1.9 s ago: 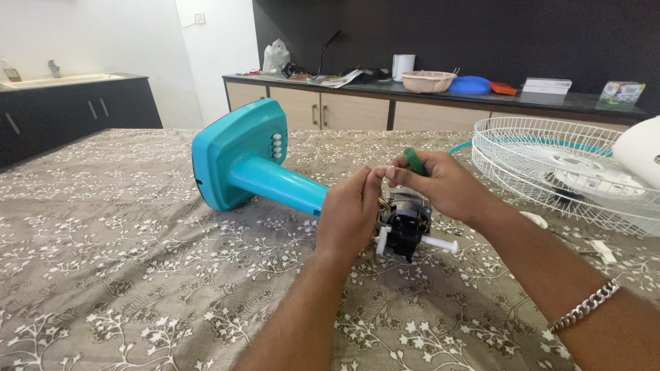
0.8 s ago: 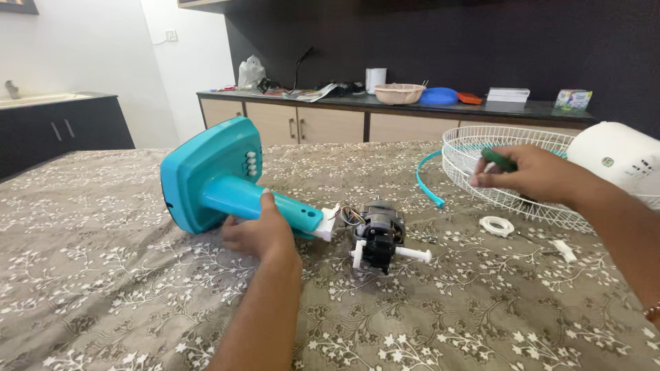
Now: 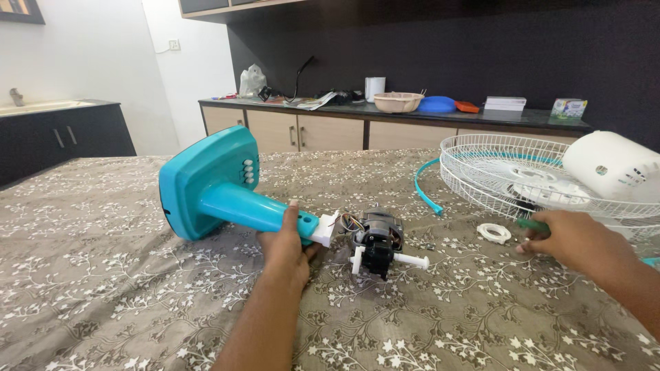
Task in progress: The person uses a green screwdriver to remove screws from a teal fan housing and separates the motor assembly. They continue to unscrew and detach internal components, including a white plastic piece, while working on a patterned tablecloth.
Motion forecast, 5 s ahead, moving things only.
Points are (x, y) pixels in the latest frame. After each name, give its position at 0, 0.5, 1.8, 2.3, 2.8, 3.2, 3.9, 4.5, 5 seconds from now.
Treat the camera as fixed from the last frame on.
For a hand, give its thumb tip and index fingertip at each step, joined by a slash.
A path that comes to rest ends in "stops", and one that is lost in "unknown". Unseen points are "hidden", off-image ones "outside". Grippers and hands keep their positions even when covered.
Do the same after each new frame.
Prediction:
teal fan base with stand: (221, 196) (213, 195) (216, 171) (99, 224) (139, 218) stops
fan motor assembly: (376, 242) (376, 242) (376, 242) (376, 242) (376, 242) (376, 242) (374, 247) (351, 211) (342, 224)
green screwdriver: (532, 225) (529, 227) (445, 221) (444, 223) (436, 237) (445, 240) (474, 239) (479, 248) (479, 248)
white plastic oscillation knob: (414, 261) (414, 261) (414, 261) (414, 261) (414, 261) (414, 261) (405, 253) (372, 217) (362, 231)
left hand: (295, 206)/(282, 213) (270, 199)/(264, 210) (281, 185)/(281, 185) (219, 201)/(194, 214) (250, 212)/(229, 249) (281, 176)/(231, 156) (368, 284)/(365, 213) (347, 240)/(339, 180) (346, 260)/(332, 189)
right hand: (518, 255)/(540, 247) (516, 251)/(530, 242) (416, 233)/(436, 244) (416, 232)/(432, 248) (423, 254)/(427, 228) (434, 262)/(429, 243) (460, 246)/(460, 235) (378, 212)/(381, 235) (370, 216)/(368, 230)

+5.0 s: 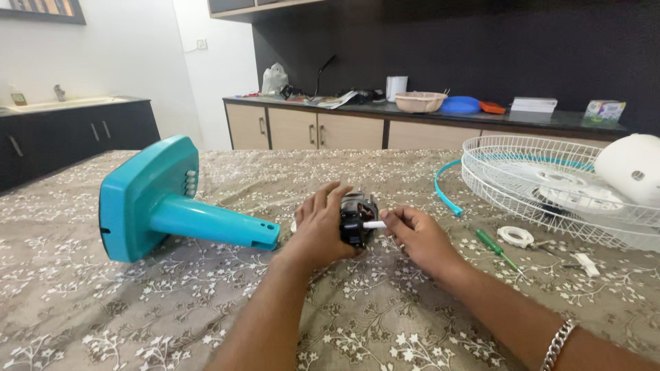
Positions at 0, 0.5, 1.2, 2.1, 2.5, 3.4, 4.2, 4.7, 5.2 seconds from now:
left hand: (360, 254)/(348, 185) (338, 253)/(329, 228) (343, 249)/(334, 225) (337, 243)/(333, 224) stops
right hand: (384, 212)/(382, 226) (387, 223)/(383, 229) (391, 220)/(386, 226) (393, 233)/(386, 221) (388, 231)/(386, 227) (391, 209)/(387, 242) (385, 245)/(390, 233) stops

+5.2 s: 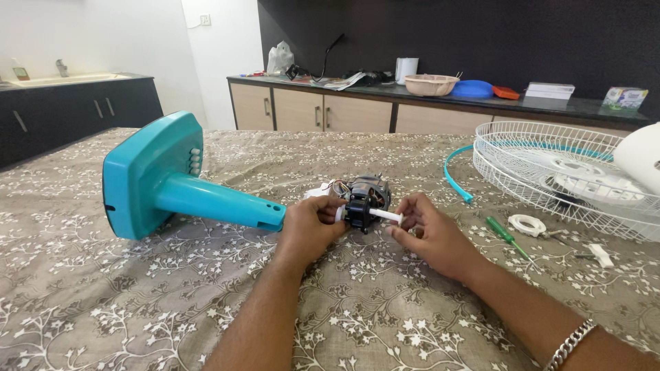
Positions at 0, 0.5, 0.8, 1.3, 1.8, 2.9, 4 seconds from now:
white plastic oscillation knob: (389, 215) (389, 217) (389, 215) (389, 215) (392, 218) (391, 214) (547, 219)
left hand: (344, 227)/(343, 205) (346, 228)/(344, 204) (344, 225)/(344, 203) (342, 225)/(342, 203) (344, 226)/(344, 202) (346, 224)/(345, 202) (339, 209)/(346, 205)
right hand: (395, 231)/(402, 219) (400, 226)/(399, 224) (389, 229)/(406, 218) (397, 221)/(407, 230) (403, 208)/(403, 236) (397, 230)/(405, 221) (544, 209)/(543, 212)

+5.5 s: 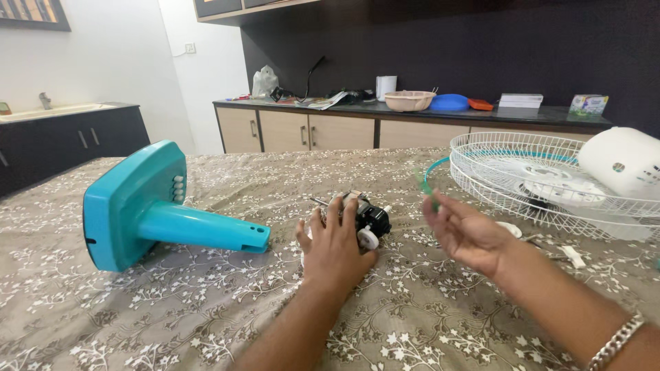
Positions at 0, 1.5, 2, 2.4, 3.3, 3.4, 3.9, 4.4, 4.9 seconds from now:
green screwdriver: (430, 194) (395, 216) (390, 218) (387, 218) (389, 214) (390, 212) (376, 212) (379, 215) (372, 216)
left hand: (376, 258)/(354, 196) (365, 254)/(359, 200) (364, 254)/(358, 202) (364, 254)/(357, 201) (364, 251)/(358, 202) (364, 252)/(358, 203) (363, 254)/(356, 202) (362, 252)/(355, 200) (359, 250)/(352, 199)
right hand: (438, 196)/(427, 201) (383, 222)/(386, 212) (378, 225)/(385, 215) (376, 224)/(383, 213) (377, 216)/(384, 205) (377, 216)/(379, 205) (378, 221)/(373, 199) (380, 223)/(375, 194) (373, 229)/(367, 207)

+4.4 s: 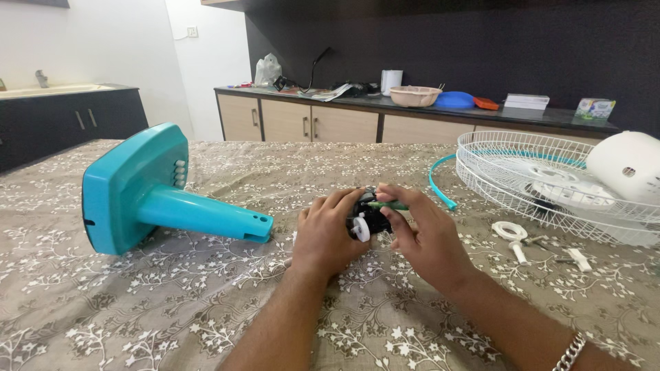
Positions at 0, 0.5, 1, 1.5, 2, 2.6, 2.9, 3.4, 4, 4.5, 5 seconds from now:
green screwdriver: (389, 205) (382, 206) (384, 202) (385, 202) (372, 207) (394, 198) (392, 199) (389, 201) (384, 203) (382, 203) (371, 204)
right hand: (388, 214)/(383, 184) (380, 220)/(374, 198) (375, 212)/(369, 183) (385, 216)/(381, 182) (374, 215)/(371, 197) (389, 208)/(391, 183) (392, 212)/(389, 172) (387, 215)/(385, 175) (380, 214)/(372, 182) (379, 212)/(377, 191) (380, 217)/(369, 189)

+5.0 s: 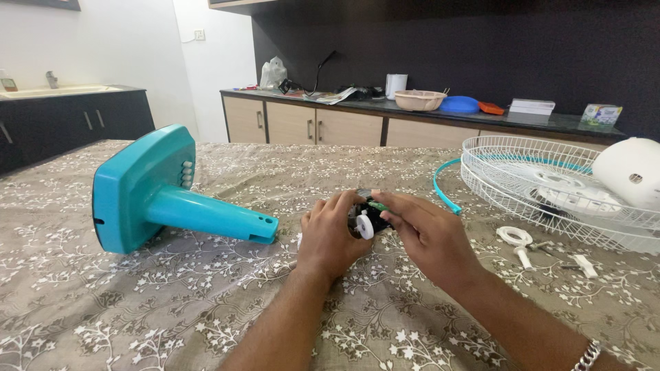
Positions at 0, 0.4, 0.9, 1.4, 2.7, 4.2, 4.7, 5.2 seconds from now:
green screwdriver: (377, 206) (388, 208) (385, 208) (388, 206) (389, 211) stops
right hand: (386, 219)/(376, 191) (390, 218)/(381, 191) (390, 220)/(378, 199) (389, 218)/(384, 195) (387, 219)/(386, 203) (393, 224)/(398, 206) stops

